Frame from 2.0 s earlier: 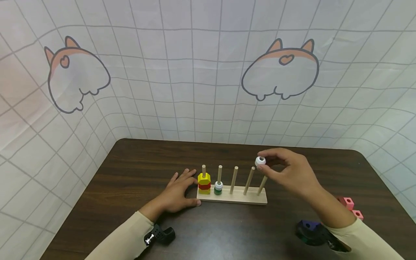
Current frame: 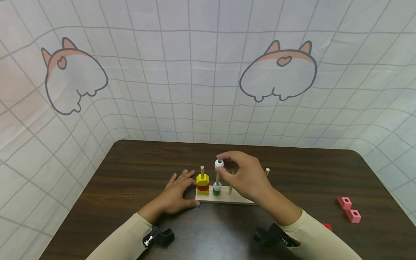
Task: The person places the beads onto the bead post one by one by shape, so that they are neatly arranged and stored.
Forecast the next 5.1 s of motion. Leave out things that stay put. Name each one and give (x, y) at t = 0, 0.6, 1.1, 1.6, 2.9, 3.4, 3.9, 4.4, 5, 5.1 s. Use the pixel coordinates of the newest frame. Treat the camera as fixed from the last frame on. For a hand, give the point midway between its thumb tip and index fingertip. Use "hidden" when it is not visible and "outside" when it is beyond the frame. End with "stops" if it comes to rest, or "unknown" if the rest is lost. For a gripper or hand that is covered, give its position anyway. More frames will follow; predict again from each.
white round bead: (219, 165) (218, 171) (218, 174) (218, 178) (217, 182) stops
purple square bead: hidden (304, 227) (304, 227) (304, 227) (304, 227) (304, 227) (304, 227) (305, 228) (301, 212) (299, 208)
right hand: (216, 164) (215, 169) (217, 171) (217, 176) (233, 185) (269, 197) (291, 215) (298, 224) (293, 210) (292, 205)

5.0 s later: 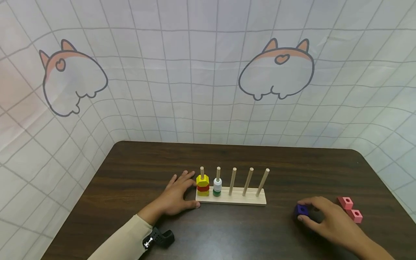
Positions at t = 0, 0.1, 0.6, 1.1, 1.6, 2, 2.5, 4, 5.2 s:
purple square bead: (302, 210) (300, 205) (293, 179) (280, 169) (270, 164) (260, 162) (249, 162) (234, 170) (233, 179)
right hand: (294, 209) (293, 203) (287, 179) (276, 168) (266, 163) (257, 163) (246, 164) (231, 170) (232, 179)

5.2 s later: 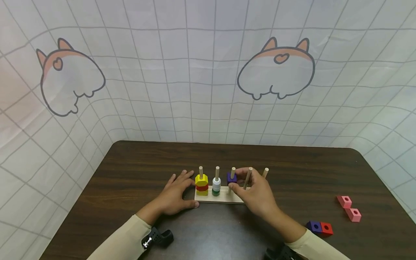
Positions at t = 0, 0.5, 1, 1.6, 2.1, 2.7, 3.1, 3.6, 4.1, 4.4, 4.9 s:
purple square bead: (232, 178) (231, 186) (230, 190) stops
purple square bead: (315, 227) (315, 227) (315, 227) (315, 227) (315, 227) (315, 227) (315, 227) (313, 224) (303, 205) (295, 193) (286, 177)
right hand: (231, 178) (230, 184) (230, 187) (236, 187) (256, 195) (292, 209) (304, 220) (308, 221) (298, 204) (291, 192) (283, 176)

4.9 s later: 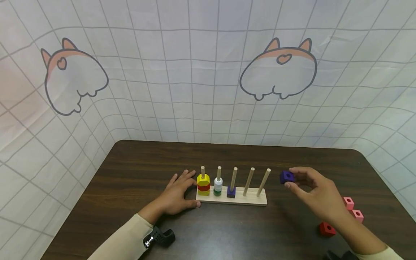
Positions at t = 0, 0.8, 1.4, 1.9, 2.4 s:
purple square bead: (287, 178) (274, 167) (262, 164) (253, 163) (244, 164)
right hand: (284, 177) (272, 165) (261, 163) (252, 162) (243, 164)

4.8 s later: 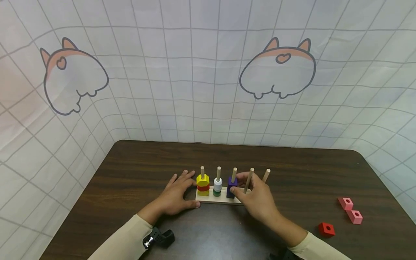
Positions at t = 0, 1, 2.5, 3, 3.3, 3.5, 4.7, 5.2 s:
red square bead: (326, 229) (326, 229) (326, 229) (326, 226) (323, 220) (317, 208) (289, 168) (277, 165)
right hand: (233, 182) (237, 187) (316, 218) (322, 224) (316, 218) (310, 207) (285, 168) (275, 165)

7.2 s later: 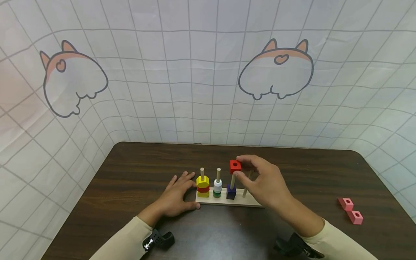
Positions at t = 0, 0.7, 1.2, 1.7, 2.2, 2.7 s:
red square bead: (235, 166) (235, 171) (234, 175) (233, 181) stops
right hand: (235, 166) (234, 171) (236, 171) (233, 177) (235, 180) (249, 186)

